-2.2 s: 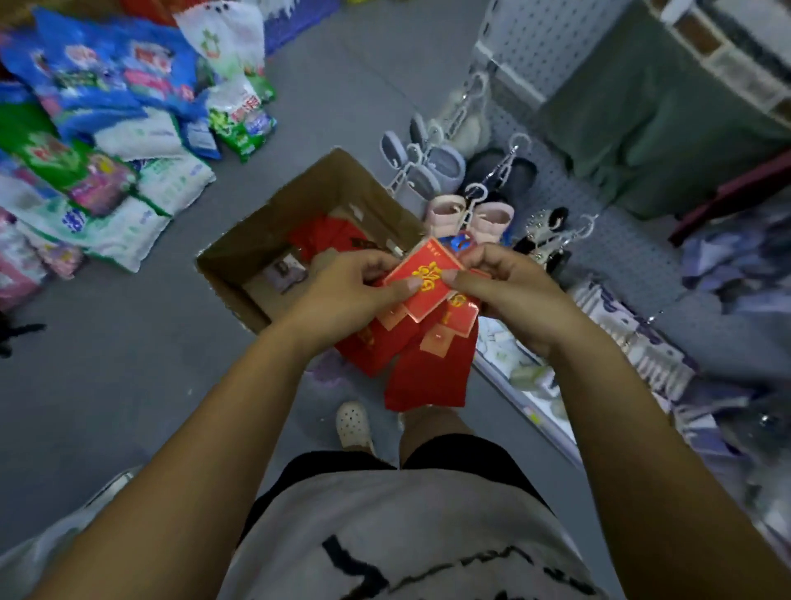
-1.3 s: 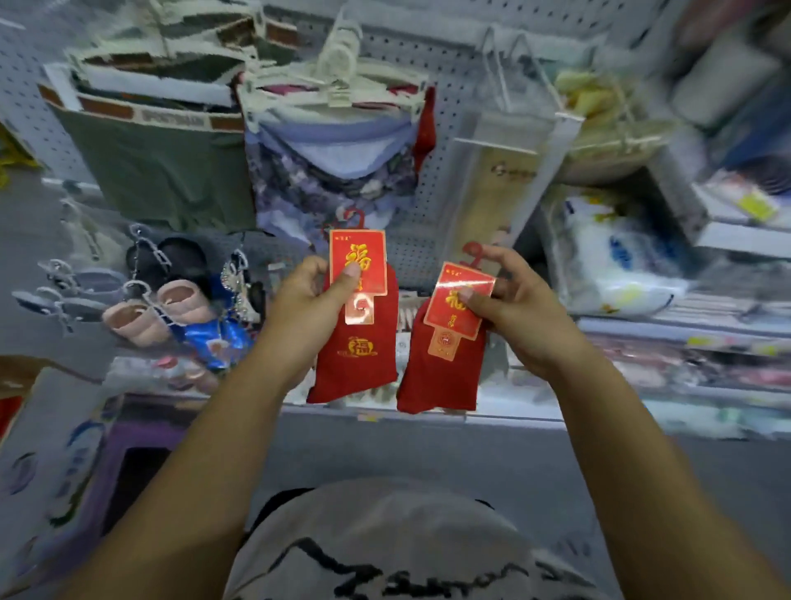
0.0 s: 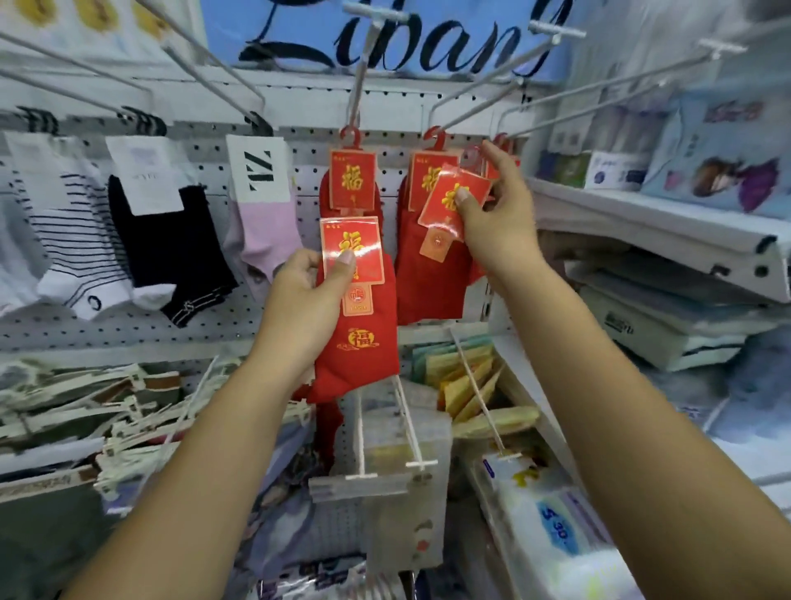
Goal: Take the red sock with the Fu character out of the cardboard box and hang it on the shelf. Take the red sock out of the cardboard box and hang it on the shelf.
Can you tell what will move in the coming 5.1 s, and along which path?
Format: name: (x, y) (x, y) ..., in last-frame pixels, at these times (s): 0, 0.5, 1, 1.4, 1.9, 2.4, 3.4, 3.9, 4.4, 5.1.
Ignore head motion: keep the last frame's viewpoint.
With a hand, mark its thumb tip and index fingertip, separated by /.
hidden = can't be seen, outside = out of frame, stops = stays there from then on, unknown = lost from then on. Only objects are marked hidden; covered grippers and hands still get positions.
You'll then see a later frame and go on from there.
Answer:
red sock with Fu character tag: (439, 247) (419, 227) (428, 225) (428, 225) (428, 225) (428, 225) (428, 225) (428, 225) hidden hidden
red sock with Fu character tag: (356, 309) (350, 302) (365, 336) (442, 342) (477, 242) (483, 225) (493, 220) (493, 220) hidden hidden
left hand: (350, 249)/(346, 260) (335, 242)/(341, 258) (353, 281)/(361, 297) (437, 287)/(446, 305) (477, 146)/(456, 119) (466, 141)/(456, 121) (424, 246)/(403, 193) (74, 585)/(56, 477) outside unknown
right hand: (458, 192)/(479, 144) (435, 171)/(444, 125) (438, 247)/(440, 235) (466, 288)/(469, 272) (526, 203)/(541, 187) (522, 182)/(533, 159) (488, 247)/(503, 212) (174, 554)/(220, 447) outside outside

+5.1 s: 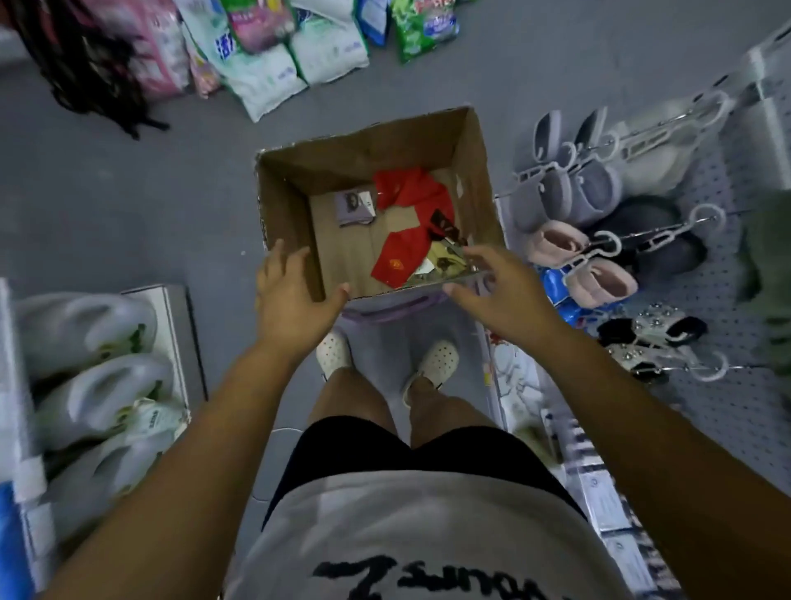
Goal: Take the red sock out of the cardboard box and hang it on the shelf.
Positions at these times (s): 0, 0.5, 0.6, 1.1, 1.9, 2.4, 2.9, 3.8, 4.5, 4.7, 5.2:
red sock with brown tag: (414, 192) (414, 192) (414, 192) (414, 192) (410, 216) (408, 222) (446, 489) outside outside outside outside
red sock with brown tag: (402, 255) (378, 244) (381, 247) (380, 232) (373, 187) (407, 181) (487, 564) outside outside outside outside
open cardboard box: (377, 210) (374, 208) (382, 213) (394, 210) (389, 207) (375, 214) stops
left hand: (344, 283)/(303, 248) (310, 246)/(252, 235) (313, 249)/(255, 236) (310, 248)/(259, 243) (304, 241)/(255, 235) (395, 248)/(398, 180) (424, 530)/(438, 514) outside outside outside outside
right hand: (449, 290)/(458, 255) (382, 249)/(383, 228) (378, 247)/(373, 223) (383, 230)/(383, 217) (385, 184)/(391, 181) (434, 181)/(424, 170) (607, 558)/(585, 528) outside outside outside unknown

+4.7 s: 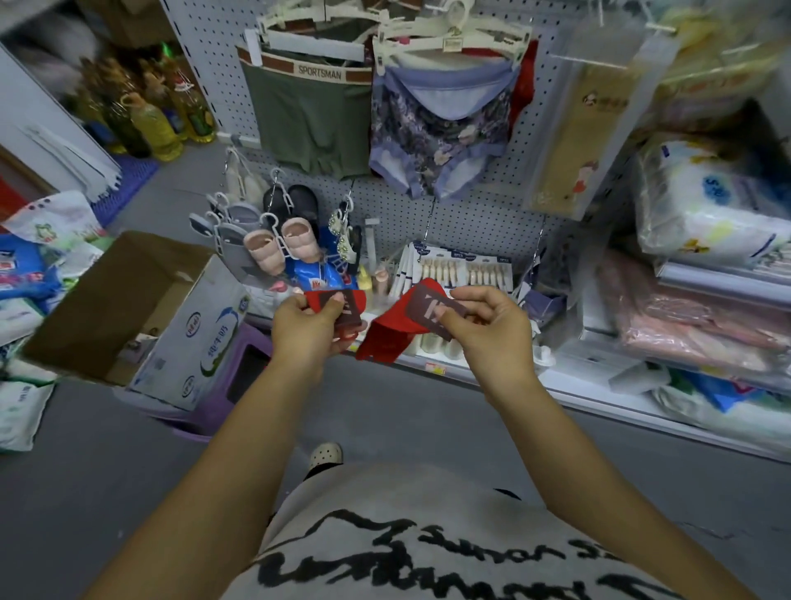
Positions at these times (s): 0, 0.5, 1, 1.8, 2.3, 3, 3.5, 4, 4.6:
red sock with brown tag: (402, 322) (423, 223) (330, 10) outside outside outside outside outside outside
red sock with brown tag: (339, 309) (351, 198) outside outside outside outside outside outside outside
left hand: (339, 297)/(333, 299) (337, 185)/(320, 164) outside outside outside outside outside outside outside
right hand: (439, 312)/(452, 296) (441, 143)/(465, 102) outside outside outside outside outside outside outside

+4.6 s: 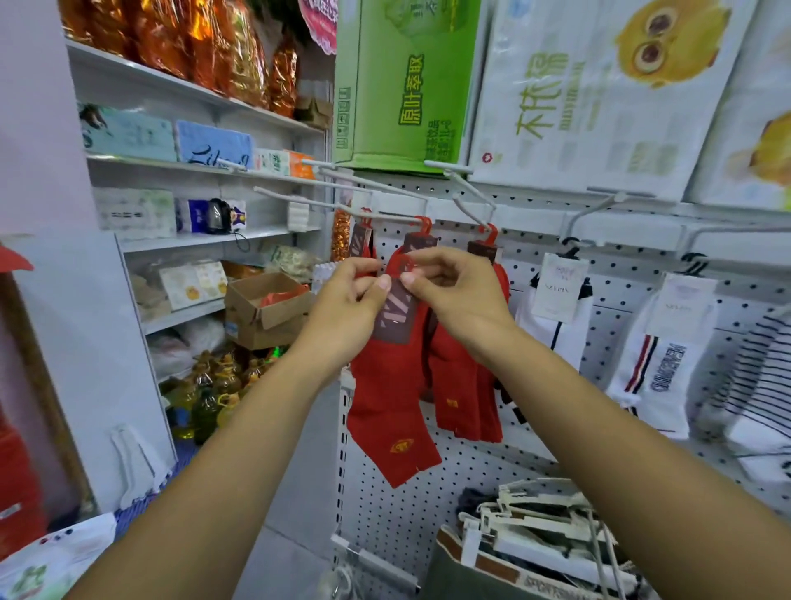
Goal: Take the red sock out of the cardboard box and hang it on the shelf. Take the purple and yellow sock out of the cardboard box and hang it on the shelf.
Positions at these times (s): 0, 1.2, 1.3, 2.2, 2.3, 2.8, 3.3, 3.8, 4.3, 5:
red sock with brown tag: (389, 377) (406, 326) (405, 328) (488, 586) (488, 586) hidden hidden hidden hidden hidden
left hand: (384, 275)/(384, 265) (368, 221)/(379, 224) (366, 239)/(370, 234) outside unknown
right hand: (405, 278)/(408, 261) (418, 270)/(430, 226) (422, 287)/(435, 238) outside outside outside outside outside outside outside

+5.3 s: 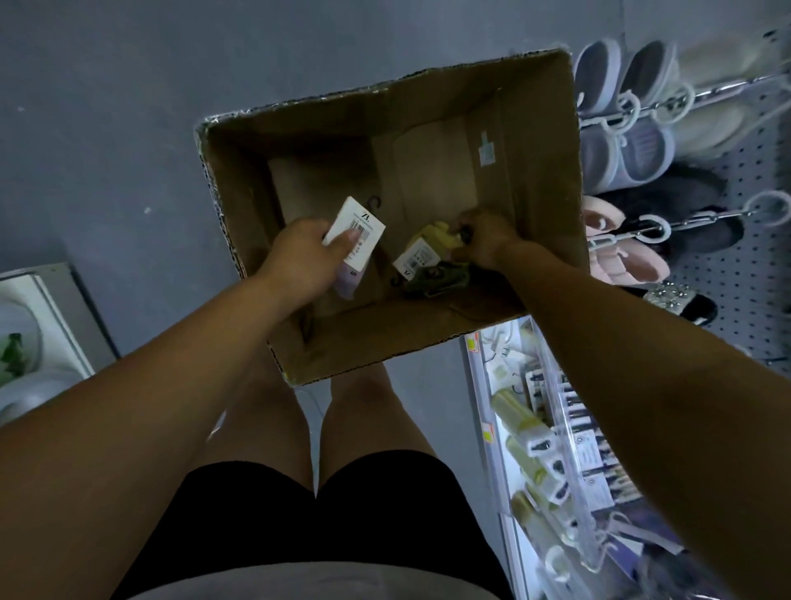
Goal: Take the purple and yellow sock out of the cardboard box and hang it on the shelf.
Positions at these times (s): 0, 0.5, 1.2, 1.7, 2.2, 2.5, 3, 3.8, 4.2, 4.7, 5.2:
purple bear sock: (351, 250) (358, 246) (381, 307) outside outside outside outside hidden hidden hidden hidden
yellow bear sock: (431, 246) (445, 229) (479, 420) outside outside outside outside hidden hidden hidden hidden
left hand: (357, 229)/(352, 236) (354, 222)/(351, 219) (472, 340)/(450, 272) outside outside outside outside unknown
right hand: (444, 260)/(451, 236) (456, 231)/(462, 229) (506, 503)/(491, 484) outside outside outside outside unknown

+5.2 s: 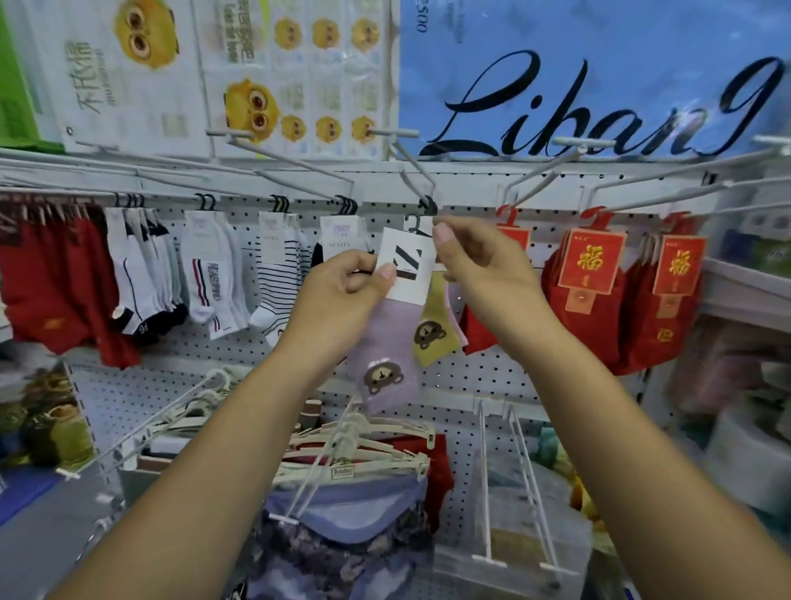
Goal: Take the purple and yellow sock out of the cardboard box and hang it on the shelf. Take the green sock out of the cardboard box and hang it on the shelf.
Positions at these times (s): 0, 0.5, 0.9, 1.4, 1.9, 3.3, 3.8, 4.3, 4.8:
purple bear sock: (393, 322) (413, 285) (412, 295) (414, 293) (414, 293) hidden hidden hidden hidden
left hand: (391, 264)/(395, 273) (411, 198)/(409, 189) (415, 199)/(416, 197) (371, 286)/(368, 266) (117, 581)/(122, 534) outside outside outside outside
right hand: (435, 236)/(430, 226) (430, 221)/(433, 186) (428, 241)/(432, 197) (442, 312)/(456, 265) (196, 577)/(236, 508) outside outside outside outside

